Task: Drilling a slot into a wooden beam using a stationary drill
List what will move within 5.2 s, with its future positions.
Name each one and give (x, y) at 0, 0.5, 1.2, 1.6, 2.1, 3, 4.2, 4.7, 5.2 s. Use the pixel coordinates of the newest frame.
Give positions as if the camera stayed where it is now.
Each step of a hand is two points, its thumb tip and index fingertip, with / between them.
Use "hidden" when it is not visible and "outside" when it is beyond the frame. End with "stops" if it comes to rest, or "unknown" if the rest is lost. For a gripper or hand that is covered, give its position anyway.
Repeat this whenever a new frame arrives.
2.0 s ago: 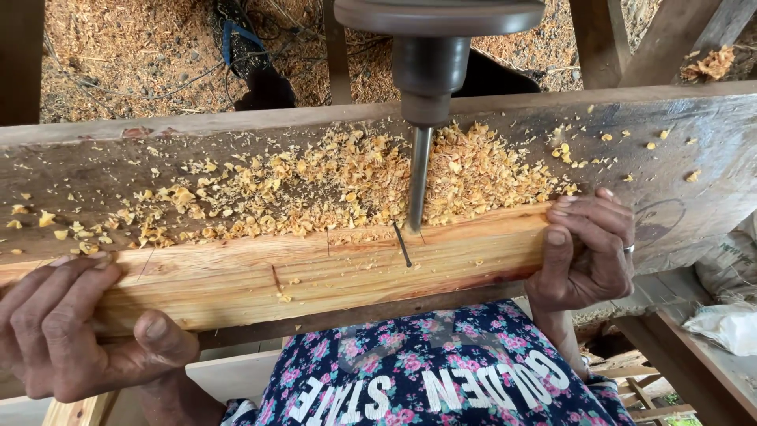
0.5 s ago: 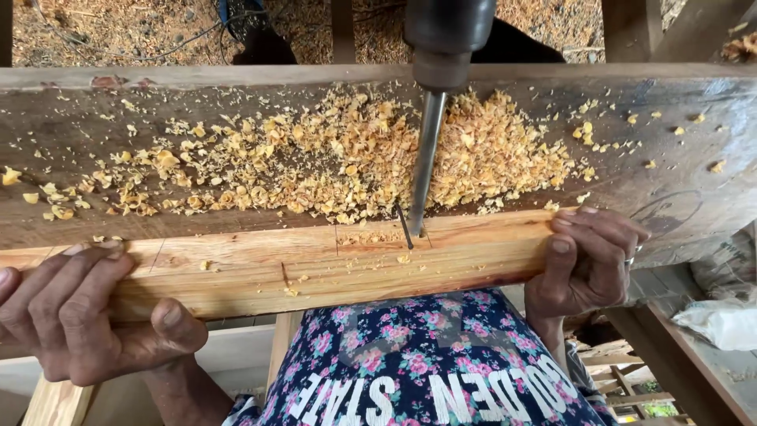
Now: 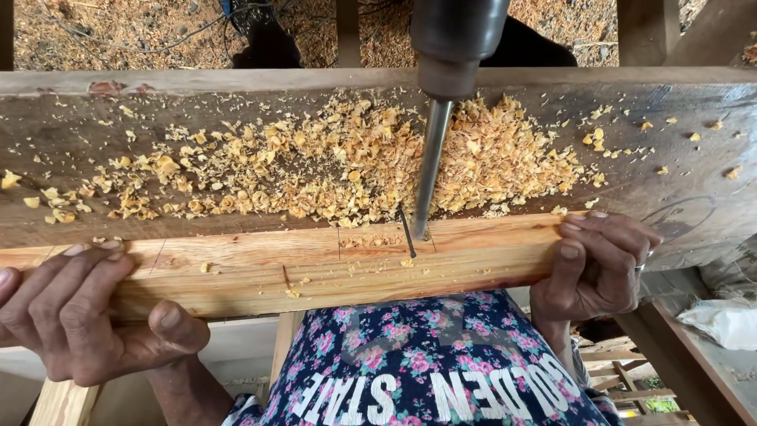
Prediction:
left hand: (156, 308)/(130, 262) (157, 308)/(131, 261) (155, 306)/(131, 258) (145, 305)/(128, 256) (142, 306)/(128, 253) (131, 311)/(116, 247) (147, 323)/(130, 266) (142, 316)/(122, 258) (140, 303)/(122, 248)
right hand: (574, 244)/(569, 237) (579, 238)/(574, 235) (584, 235)/(580, 228) (587, 232)/(582, 227) (593, 228)/(587, 220) (600, 214)/(591, 215) (569, 248)/(562, 245) (576, 239)/(570, 234) (592, 223)/(585, 218)

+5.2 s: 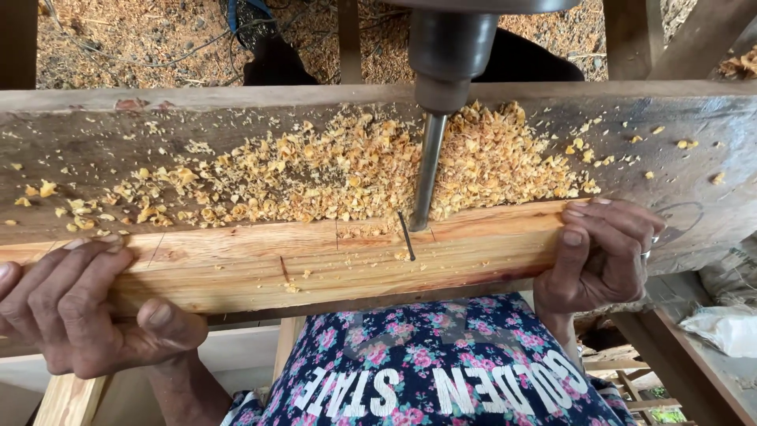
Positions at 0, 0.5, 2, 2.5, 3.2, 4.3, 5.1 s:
long pale wooden beam: (290, 264) (286, 268) (301, 270) (298, 263) (288, 267) (270, 269) (323, 266)
left hand: (146, 307)/(130, 255) (136, 313)/(125, 258) (161, 313)/(144, 260) (157, 307)/(133, 251) (141, 314)/(123, 250) (252, 321)/(146, 244) (313, 320)/(219, 248)
right hand: (578, 229)/(572, 225) (580, 225)/(573, 225) (570, 241)/(565, 240) (579, 235)/(572, 230) (574, 236)/(563, 241) (451, 285)/(512, 220) (484, 295)/(557, 227)

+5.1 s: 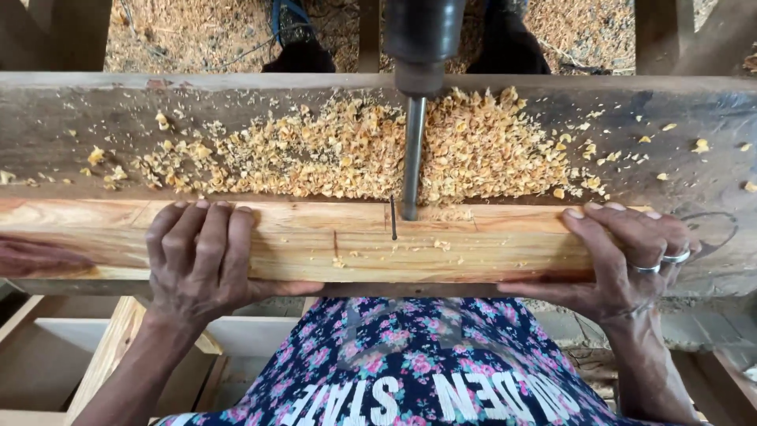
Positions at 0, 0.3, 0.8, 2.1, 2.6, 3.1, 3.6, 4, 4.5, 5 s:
long pale wooden beam: (335, 241) (344, 242) (337, 244) (346, 241) (314, 242) (290, 241) (333, 239) (345, 239) (301, 241) (289, 239)
left hand: (322, 293)/(241, 214) (330, 293)/(251, 216) (270, 240)/(253, 215) (338, 291)/(280, 208) (289, 281)/(243, 209) (271, 285)/(218, 204) (320, 282)/(265, 203) (335, 285)/(279, 203) (285, 282)/(233, 206) (272, 282)/(213, 204)
right hand: (496, 288)/(574, 219) (516, 285)/(582, 216) (507, 283)/(571, 217) (515, 284)/(585, 206) (475, 286)/(541, 213) (457, 284)/(515, 211) (505, 283)/(569, 203) (512, 280)/(583, 203) (467, 284)/(531, 208) (464, 278)/(522, 203)

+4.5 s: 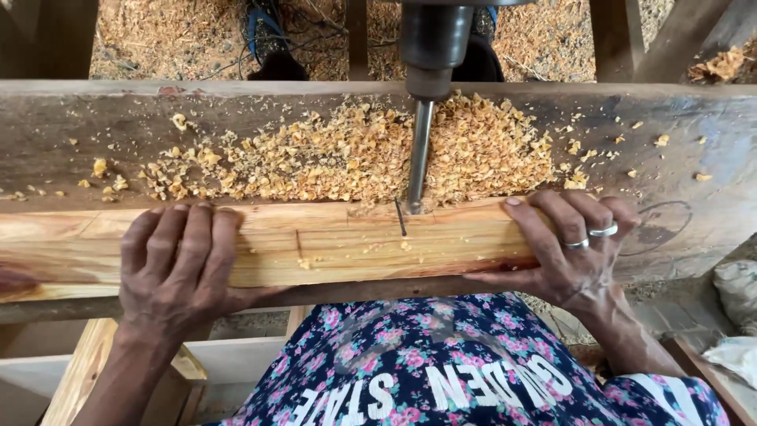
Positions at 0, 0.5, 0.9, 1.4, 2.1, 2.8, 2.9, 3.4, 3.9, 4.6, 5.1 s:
long pale wooden beam: (300, 244) (289, 241) (308, 240) (332, 239) (195, 246) (268, 243) (270, 242) (262, 244) (302, 240) (344, 238) (299, 238)
left hand: (285, 285)/(231, 211) (272, 286)/(210, 210) (286, 259)/(234, 208) (319, 283)/(263, 206) (317, 303)/(265, 210) (285, 300)/(221, 208) (289, 294)/(223, 205) (282, 282)/(208, 200) (299, 280)/(229, 203) (329, 278)/(280, 203) (277, 270)/(223, 206)
right hand: (459, 279)/(516, 204) (457, 273)/(509, 199) (476, 272)/(529, 200) (489, 271)/(552, 199) (512, 262)/(560, 192) (476, 266)/(518, 195) (473, 264)/(518, 193) (454, 269)/(504, 198) (472, 265)/(525, 190) (505, 268)/(565, 195) (466, 271)/(514, 196)

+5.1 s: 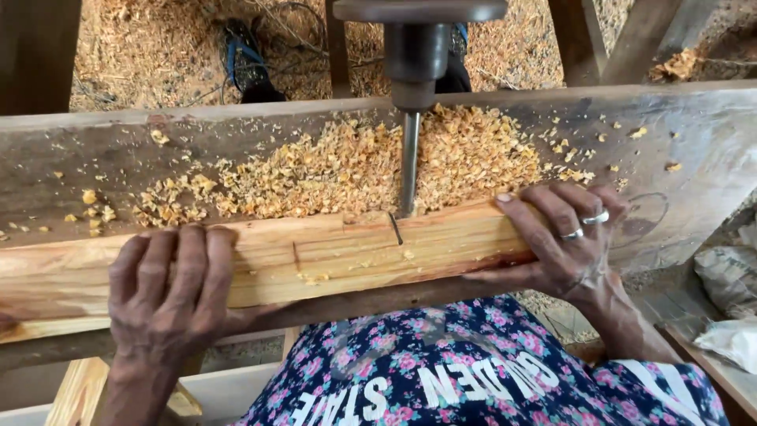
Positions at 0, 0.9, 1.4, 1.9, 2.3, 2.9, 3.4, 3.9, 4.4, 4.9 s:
long pale wooden beam: (298, 257) (299, 262) (347, 256) (291, 258) (340, 252) (296, 258) (299, 290) (286, 365) (264, 349) (261, 380)
left hand: (277, 291)/(219, 229) (281, 313)/(222, 237) (344, 305)/(284, 227) (275, 301)/(212, 234) (291, 230)/(271, 222) (275, 290)/(215, 233) (293, 318)/(234, 258) (335, 384)/(260, 375) (464, 417)/(475, 411) (385, 416)/(405, 399)
right hand: (464, 277)/(505, 200) (463, 285)/(508, 208) (505, 273)/(554, 202) (461, 278)/(505, 200) (507, 267)/(554, 195) (465, 284)/(508, 198) (450, 314)/(497, 246) (499, 321)/(513, 331) (474, 330)/(514, 337) (470, 359)/(501, 336)

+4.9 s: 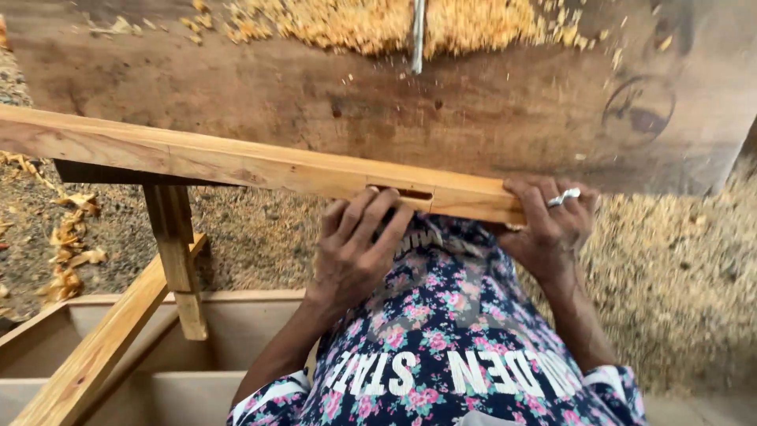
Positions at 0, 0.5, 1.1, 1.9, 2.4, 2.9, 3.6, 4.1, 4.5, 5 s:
long pale wooden beam: (284, 167) (185, 163) (186, 156) (214, 147) (237, 150) (271, 164) (308, 164) (298, 172) (304, 148) (331, 116)
left hand: (389, 223)/(410, 206) (393, 222)/(413, 204) (400, 233)/(410, 215) (394, 209)/(409, 205) (415, 227)/(399, 221) (80, 205)/(84, 191) (269, 203)/(210, 150) (414, 268)/(405, 249) (286, 167)/(229, 112) (296, 149)/(248, 70)
right hand: (479, 210)/(510, 190) (475, 206)/(504, 190) (482, 202)/(510, 184) (491, 197)/(524, 183) (481, 198)/(528, 182) (484, 203)/(512, 183) (498, 193)/(515, 175) (487, 211)/(519, 176) (493, 189)/(532, 163) (478, 155)/(532, 111)

